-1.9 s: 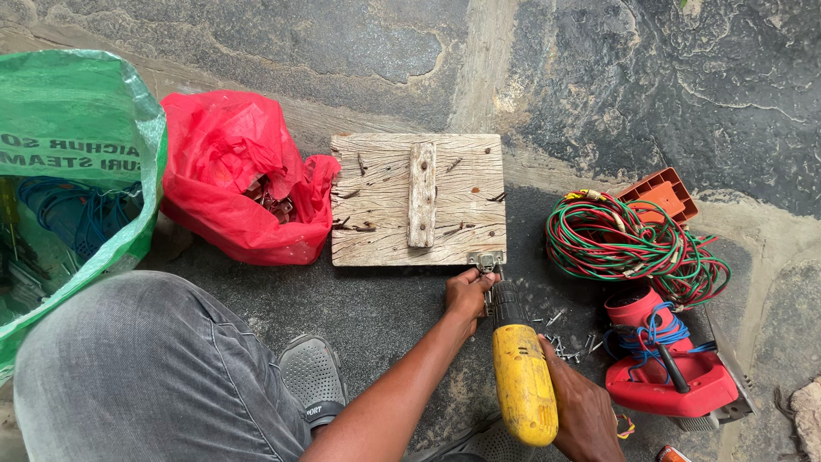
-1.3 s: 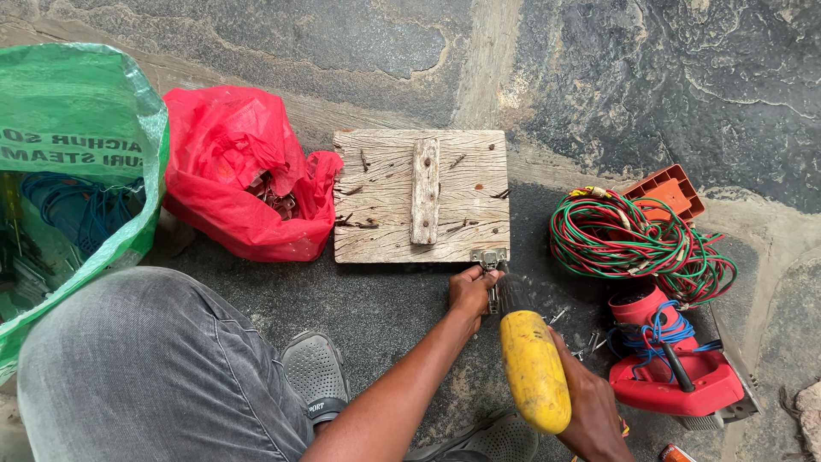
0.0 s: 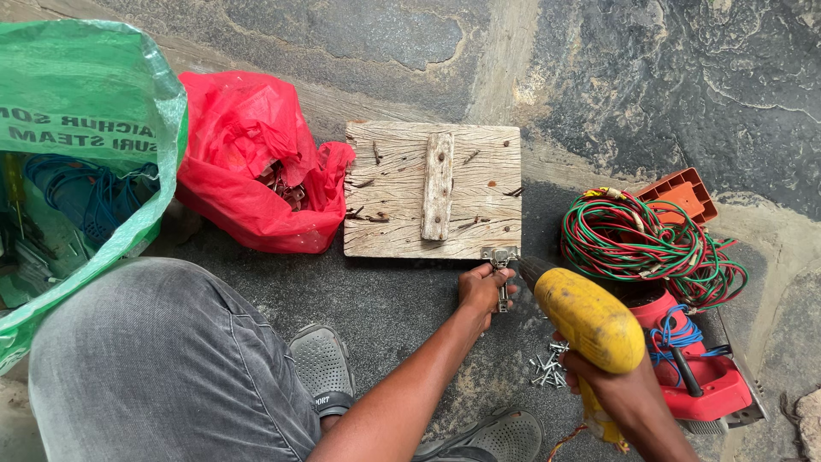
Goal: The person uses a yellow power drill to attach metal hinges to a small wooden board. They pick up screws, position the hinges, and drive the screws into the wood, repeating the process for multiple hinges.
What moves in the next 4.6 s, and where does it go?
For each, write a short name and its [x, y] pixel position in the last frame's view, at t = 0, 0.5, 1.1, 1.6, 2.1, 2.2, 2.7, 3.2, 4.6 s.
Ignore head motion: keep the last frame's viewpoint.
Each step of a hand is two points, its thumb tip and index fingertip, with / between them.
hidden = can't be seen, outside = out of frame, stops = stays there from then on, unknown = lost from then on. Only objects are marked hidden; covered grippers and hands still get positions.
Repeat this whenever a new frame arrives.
yellow power drill: [586, 318] [601, 289] [598, 276] [595, 280] [605, 247] [596, 250] [589, 248] [586, 249] outside
narrow metal hinge: [500, 267] [501, 269] [503, 270] [505, 268] [506, 268] [502, 270] [503, 266] [503, 269] [488, 246]
left hand: [504, 272]/[508, 268] [505, 273]/[510, 271] [507, 274]/[510, 271] [510, 270]/[514, 273] [511, 271]/[514, 274] [511, 270]/[514, 273] [508, 268]/[511, 271] [509, 270]/[511, 272] [538, 332]/[536, 322]
right hand: [562, 360]/[558, 333] [577, 327]/[572, 310] [577, 319]/[582, 312] [580, 327]/[570, 305] [602, 298]/[591, 287] [604, 297]/[594, 283] [600, 303]/[581, 285] [600, 293]/[586, 272] [785, 417]/[779, 361]

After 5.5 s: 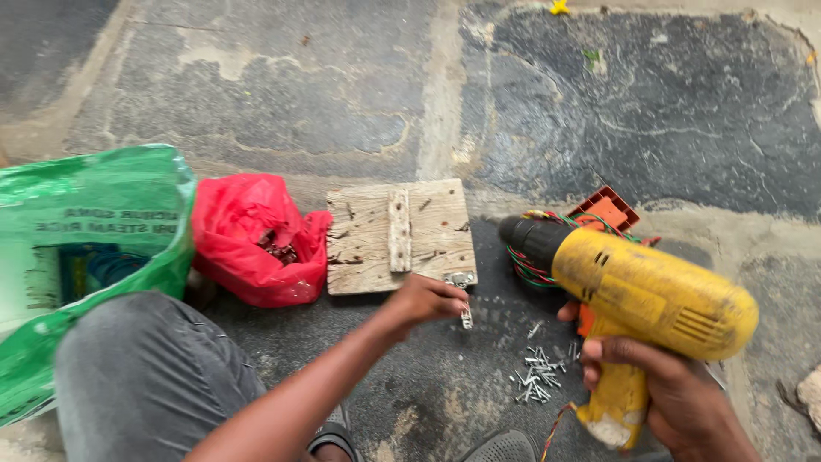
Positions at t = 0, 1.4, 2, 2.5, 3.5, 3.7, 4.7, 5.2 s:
yellow power drill: [639, 295] [528, 311] [511, 320] [503, 309] [471, 266] [470, 263] [465, 263] [464, 261]
left hand: [461, 305]/[465, 300] [455, 271]/[465, 272] [464, 294]/[466, 289] [459, 290]/[465, 291] [475, 232]/[485, 244] [469, 228]/[483, 244] [452, 229]/[476, 246] [456, 228]/[476, 243]
right hand: [602, 346]/[591, 302] [509, 350]/[514, 316] [497, 360]/[496, 323] [486, 347]/[483, 329] [465, 303]/[469, 285] [465, 302]/[469, 292] [465, 302]/[475, 298] [470, 301]/[478, 298]

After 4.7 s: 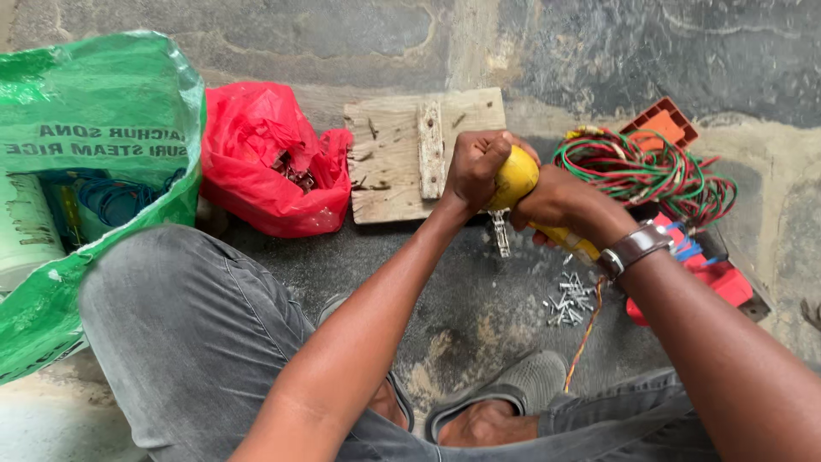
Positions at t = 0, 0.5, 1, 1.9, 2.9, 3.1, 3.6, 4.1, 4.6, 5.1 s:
yellow power drill: [516, 180] [513, 179] [506, 187] [560, 152] [817, 203] outside [814, 212] [795, 211] [779, 208] [766, 206]
narrow metal hinge: [500, 231] [500, 231] [500, 231] [500, 231] [500, 231] [485, 235] [482, 237] [485, 239] [486, 233] [489, 232]
small wooden board: [426, 157] [426, 157] [426, 157] [427, 155] [468, 157] stops
left hand: [508, 138]/[528, 160] [509, 138]/[527, 158] [498, 148]/[519, 167] [443, 176]/[406, 154] [503, 243]/[485, 268] [490, 233]/[492, 249] [484, 214]/[492, 256] [500, 230]/[495, 257] [502, 251]/[487, 261] [501, 258]/[476, 269]
right hand: [514, 224]/[523, 220] [518, 224]/[526, 221] [509, 231]/[519, 225] [542, 195]/[537, 185] [733, 234]/[736, 215] [738, 240]/[743, 217] [733, 243]/[734, 221] [718, 243]/[723, 212] [705, 247]/[708, 220] [694, 240]/[697, 215]

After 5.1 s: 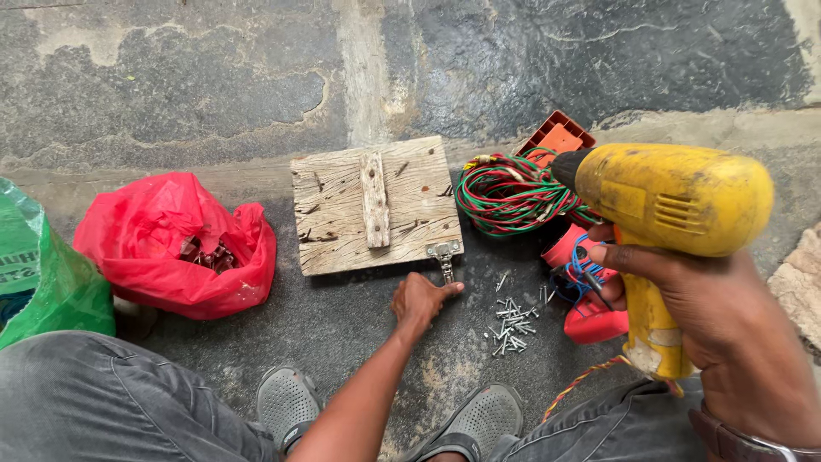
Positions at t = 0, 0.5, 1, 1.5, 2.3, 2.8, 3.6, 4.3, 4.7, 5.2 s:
yellow power drill: [661, 205] [654, 198] [638, 198] [649, 191] [636, 158] [600, 171] [641, 183] [640, 197] [586, 230] [504, 265]
metal hinge with wide mounting plate: hidden hidden hidden hidden hidden [247, 258] [411, 294] [412, 300] stops
small silver screw: hidden hidden hidden hidden hidden hidden hidden [492, 331] [424, 250] [374, 228]
left hand: [460, 289]/[437, 304] [460, 292]/[427, 300] [462, 292]/[433, 304] [460, 288]/[430, 308] [241, 254]/[237, 256] [264, 269]/[265, 261] [396, 294]/[395, 288] [486, 338]/[483, 334] [413, 245]/[420, 248] [358, 217]/[376, 229]
right hand: [597, 254]/[602, 224] [594, 252]/[601, 220] [584, 251]/[589, 216] [590, 245]/[598, 214] [614, 218]/[613, 208] [560, 223]/[563, 206] [583, 230]/[591, 195] [580, 248]/[584, 217] [553, 290]/[534, 256] [493, 326]/[471, 280]

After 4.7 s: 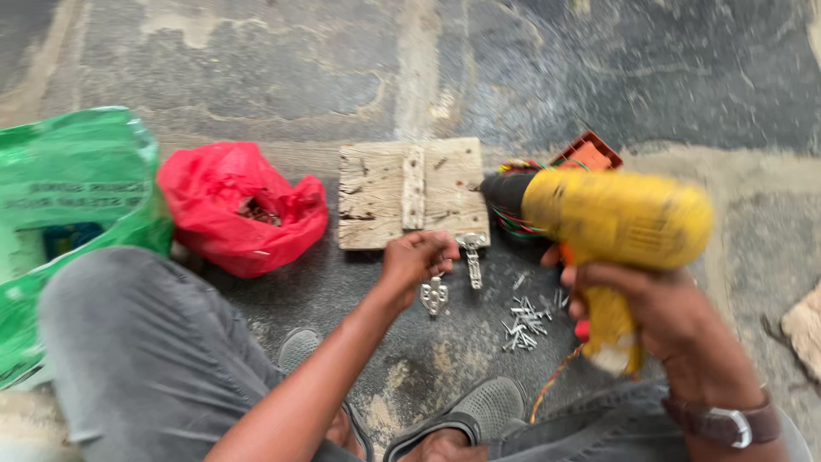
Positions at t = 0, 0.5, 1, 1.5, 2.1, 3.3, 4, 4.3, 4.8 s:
yellow power drill: [609, 226] [531, 248] [478, 290] [454, 327] [531, 302] [561, 309] [540, 306] [550, 293] [558, 287]
metal hinge with wide mounting plate: [435, 295] [435, 295] [435, 295] [435, 295] [435, 295] [441, 264] [444, 271] [432, 262] [431, 266]
small silver screw: [449, 244] [407, 216] [403, 194] [422, 127] [548, 80] [556, 125] [520, 139] [534, 116] [548, 108]
left hand: [440, 238]/[446, 242] [395, 203]/[409, 217] [397, 185]/[411, 198] [402, 132]/[450, 140] [446, 282]/[433, 257] [438, 261]/[451, 263] [445, 267]/[451, 266] [440, 258]/[444, 265] [424, 271]/[431, 271]
right hand: [572, 275]/[558, 247] [513, 301]/[497, 262] [486, 340]/[473, 278] [493, 330]/[490, 274] [554, 306]/[580, 256] [568, 324]/[600, 269] [546, 330]/[573, 263] [549, 323]/[589, 255] [559, 315]/[600, 248]

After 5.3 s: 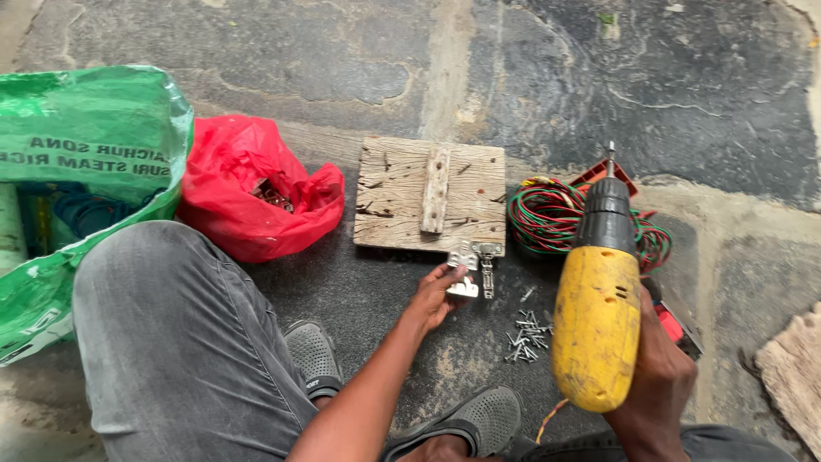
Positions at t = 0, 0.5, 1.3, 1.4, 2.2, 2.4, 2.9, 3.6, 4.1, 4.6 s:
yellow power drill: [598, 311] [586, 309] [539, 298] [536, 298] [552, 307] [529, 298] [485, 305] [477, 292] [474, 289] [471, 275]
metal hinge with wide mounting plate: [463, 269] [403, 247] [411, 244] [411, 243] [408, 244] [409, 244] [410, 243] stops
small silver screw: [611, 146] [586, 133] [507, 151] [495, 159] [478, 181] [455, 191] [414, 243] [419, 241] [418, 240] hidden
left hand: [463, 270]/[463, 265] [404, 253]/[404, 251] [416, 251]/[417, 256] [415, 248]/[417, 256] [418, 253]/[418, 258] [421, 254]/[420, 259] [422, 253]/[422, 259] stops
right hand: [588, 336]/[643, 279] [583, 326]/[625, 271] [541, 325]/[560, 261] [534, 327]/[550, 262] [556, 329]/[562, 276] [533, 329]/[535, 270] [492, 336]/[490, 277] [487, 322]/[481, 281] [482, 320]/[478, 279] [472, 310]/[474, 287]

